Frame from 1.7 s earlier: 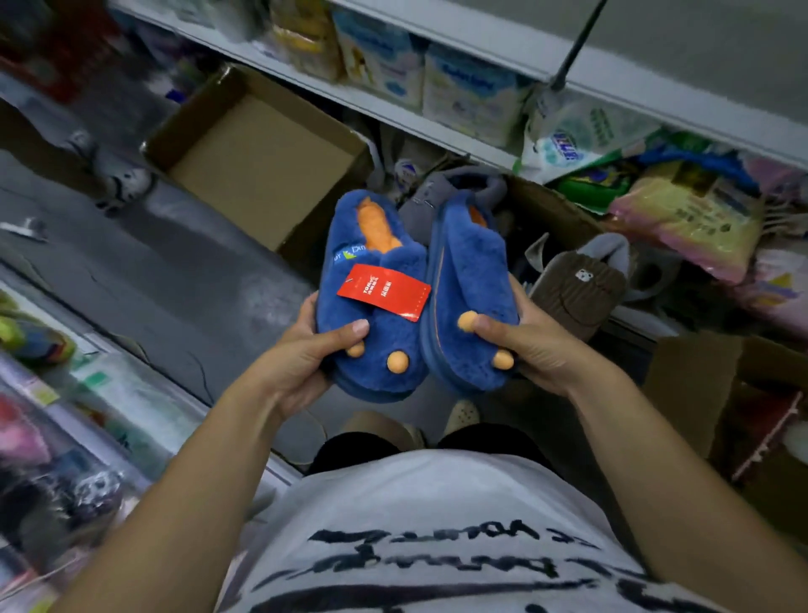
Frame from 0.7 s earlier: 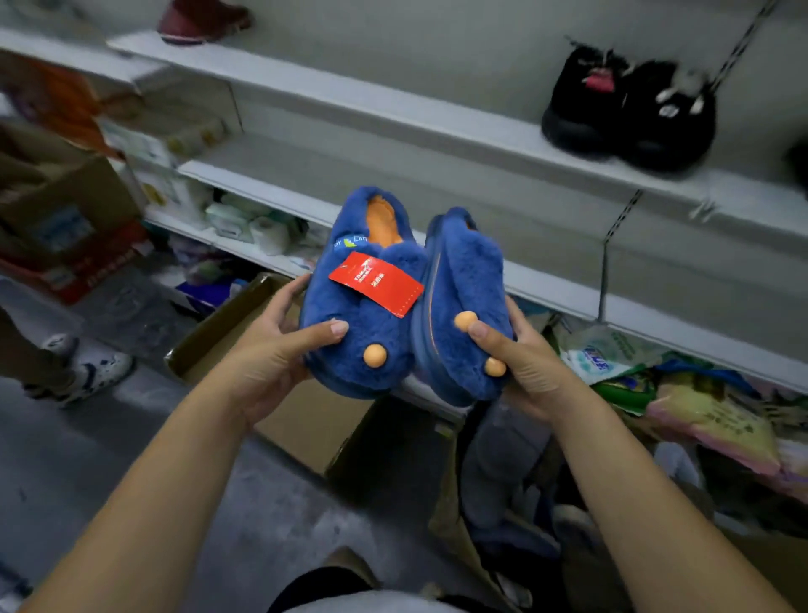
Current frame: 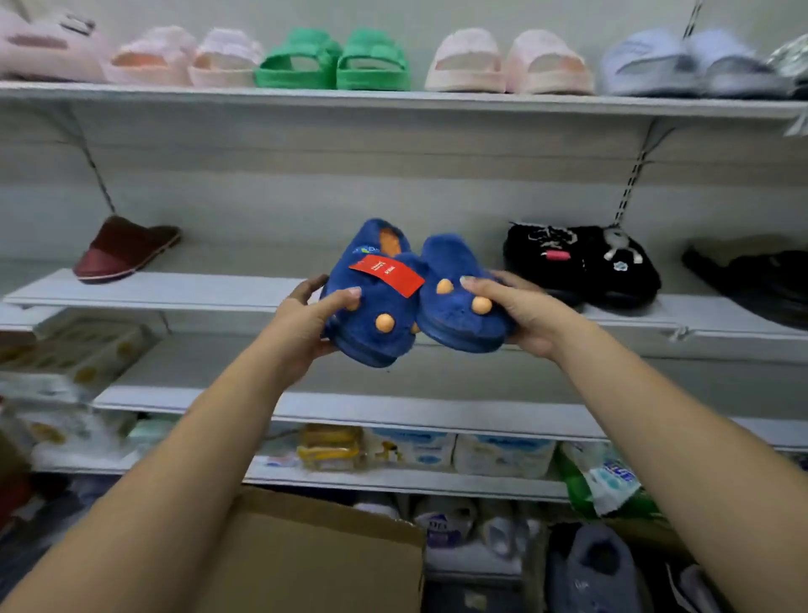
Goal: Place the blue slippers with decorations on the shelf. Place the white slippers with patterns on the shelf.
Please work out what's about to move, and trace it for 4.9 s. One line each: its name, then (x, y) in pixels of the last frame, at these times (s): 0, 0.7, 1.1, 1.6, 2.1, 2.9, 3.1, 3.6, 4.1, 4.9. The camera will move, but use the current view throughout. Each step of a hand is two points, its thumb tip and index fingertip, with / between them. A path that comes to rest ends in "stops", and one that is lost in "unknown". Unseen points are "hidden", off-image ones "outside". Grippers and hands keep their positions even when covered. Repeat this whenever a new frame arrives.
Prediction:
blue plush slipper with red tag: (372, 294) (359, 290) (377, 278) (392, 268) (394, 265) (403, 266) (403, 266) hidden hidden hidden
blue plush slipper with orange knobs: (457, 294) (449, 303) (456, 289) (469, 278) (470, 277) (466, 273) (466, 273) (466, 273) hidden hidden
left hand: (361, 293)/(339, 278) (363, 321)/(360, 295) (376, 310)/(373, 283) (392, 293)/(386, 268) (389, 288)/(383, 268) (409, 309)/(400, 271) (482, 359)/(472, 307) outside outside outside
right hand: (457, 285)/(456, 286) (411, 309)/(435, 293) (425, 282)/(469, 268) (438, 284)/(475, 267) (444, 283)/(473, 267) (497, 332)/(510, 291) (579, 381)/(598, 327) outside outside outside

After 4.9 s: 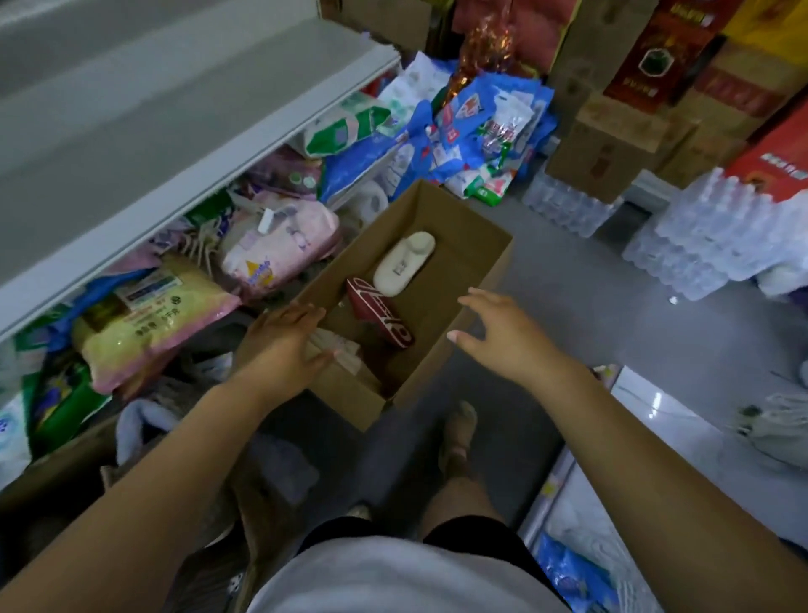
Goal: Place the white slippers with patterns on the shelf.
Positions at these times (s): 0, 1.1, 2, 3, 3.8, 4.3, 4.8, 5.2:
white slipper with white bunny: (404, 263) (403, 256) (408, 283) (344, 273) outside outside hidden hidden
white slipper with beige bunny: (341, 351) (333, 336) (347, 330) (376, 313) outside outside outside hidden
left hand: (336, 349)/(322, 305) (359, 338)/(330, 357) (348, 332)/(348, 346) (331, 310)/(309, 329) outside outside unknown
right hand: (452, 331)/(461, 294) (395, 276)/(402, 257) (410, 265)/(425, 270) (378, 287)/(371, 284) outside outside unknown

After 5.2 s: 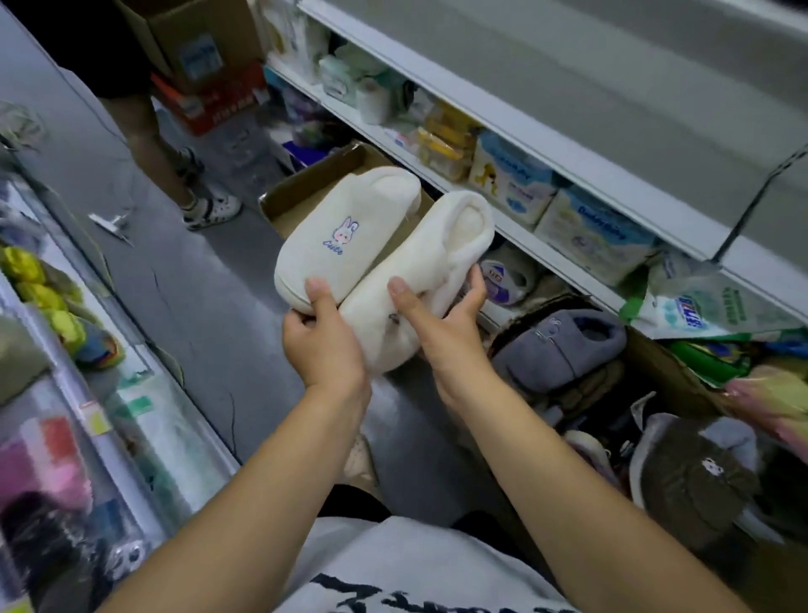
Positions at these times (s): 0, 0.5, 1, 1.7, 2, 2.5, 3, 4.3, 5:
white slipper with white bunny: (347, 236) (286, 38) outside outside outside outside outside outside hidden
white slipper with beige bunny: (417, 281) (341, 103) outside outside outside outside outside outside hidden
left hand: (313, 277)/(331, 294) (267, 102)/(273, 119) outside outside outside outside outside outside outside
right hand: (387, 287)/(464, 257) (339, 108)/(407, 100) outside outside outside outside outside outside unknown

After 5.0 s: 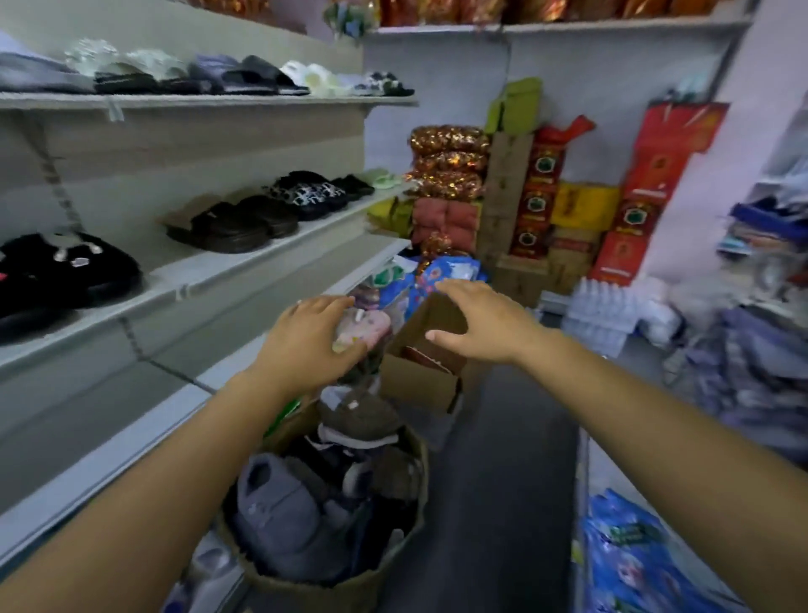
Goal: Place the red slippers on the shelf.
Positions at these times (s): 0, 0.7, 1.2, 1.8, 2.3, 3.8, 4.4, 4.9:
red slipper with fur lining: (427, 359) (427, 359) (427, 359) (427, 359) (424, 355) (438, 355) (448, 479) outside
left hand: (370, 342)/(353, 299) (436, 325)/(423, 311) (440, 332)/(420, 327) (424, 334)/(404, 347) (416, 355)/(401, 375) (421, 346)/(424, 366) (441, 487)/(446, 503) outside
right hand: (426, 332)/(434, 278) (497, 333)/(507, 308) (495, 318)/(496, 307) (462, 314)/(461, 312) (442, 349)/(444, 354) (433, 317)/(438, 339) (433, 444)/(436, 456) (211, 590)/(236, 589)

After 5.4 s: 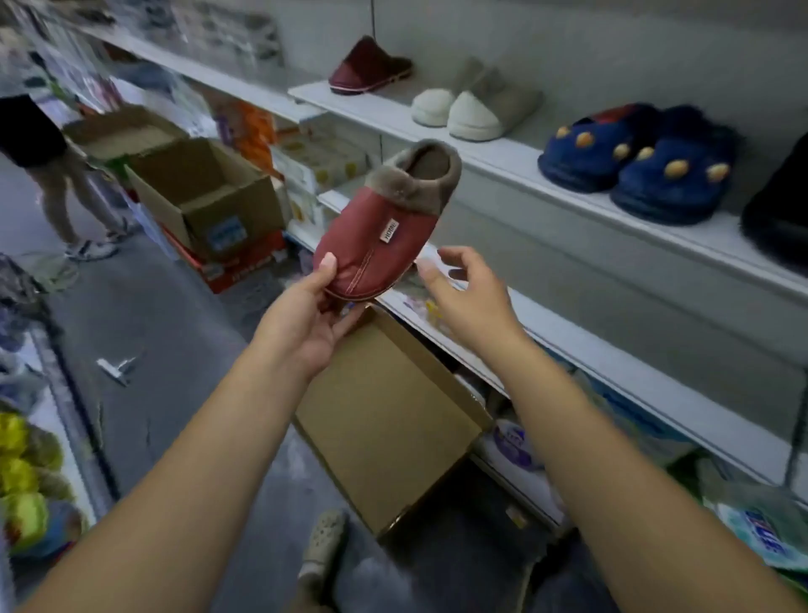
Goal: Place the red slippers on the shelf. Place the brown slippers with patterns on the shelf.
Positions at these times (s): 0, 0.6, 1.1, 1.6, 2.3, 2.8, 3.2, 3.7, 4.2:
red slipper with fur lining: (386, 221) (348, 108) (381, 96) (393, 88) (393, 85) (391, 85) (392, 88) (392, 88) hidden
left hand: (338, 258)/(346, 264) (318, 109)/(321, 114) (360, 105)/(349, 100) (373, 99)/(356, 104) (372, 95)/(354, 95) (368, 98)/(348, 97) (361, 153)/(359, 127) (361, 306)/(379, 271) (430, 612)/(462, 535)
right hand: (421, 257)/(432, 250) (396, 150)/(417, 140) (408, 146)/(419, 140) (409, 145)/(421, 140) (407, 142)/(419, 141) (405, 145)/(422, 138) (394, 171)/(422, 146) (414, 347)/(476, 328) outside

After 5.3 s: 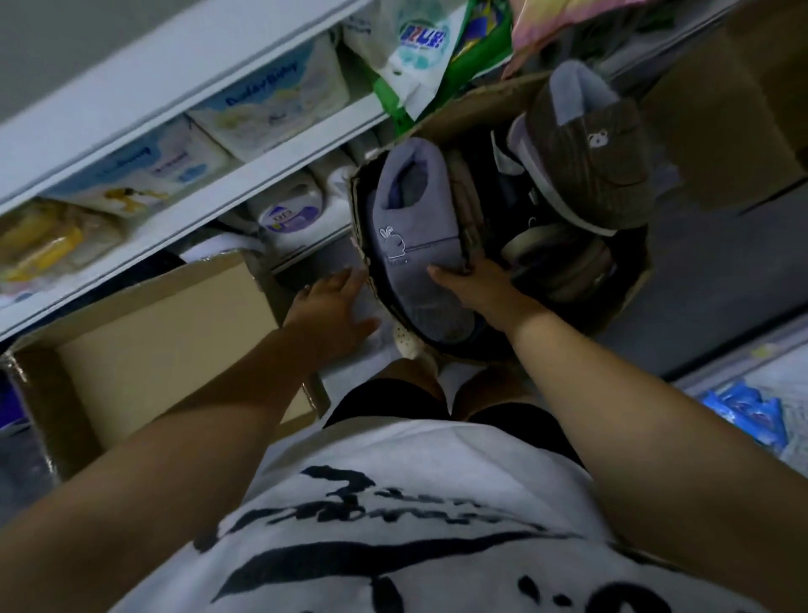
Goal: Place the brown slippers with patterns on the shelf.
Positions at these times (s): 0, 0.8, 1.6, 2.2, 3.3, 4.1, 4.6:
gray-purple plush slipper with rabbit: (417, 230) (424, 256) (405, 272) (398, 287) (376, 240) stops
brown ribbed slipper with bear: (588, 149) (597, 149) (595, 153) (480, 228) (387, 282) (438, 251) (614, 210)
brown ribbed slipper with gray lining: (465, 202) (465, 202) (465, 202) (465, 202) (461, 215) (590, 175) (793, 179)
left hand: (378, 322)/(364, 265) (445, 289)/(444, 296) (437, 311)/(433, 318) (506, 228)/(485, 228) (398, 274)/(364, 281) (452, 248)/(427, 236) (678, 258)/(601, 224)
right hand: (430, 270)/(442, 259) (556, 211)/(553, 231) (640, 194)/(625, 214) (565, 264)/(555, 250) (438, 191)/(448, 160) (677, 187)/(722, 176) outside

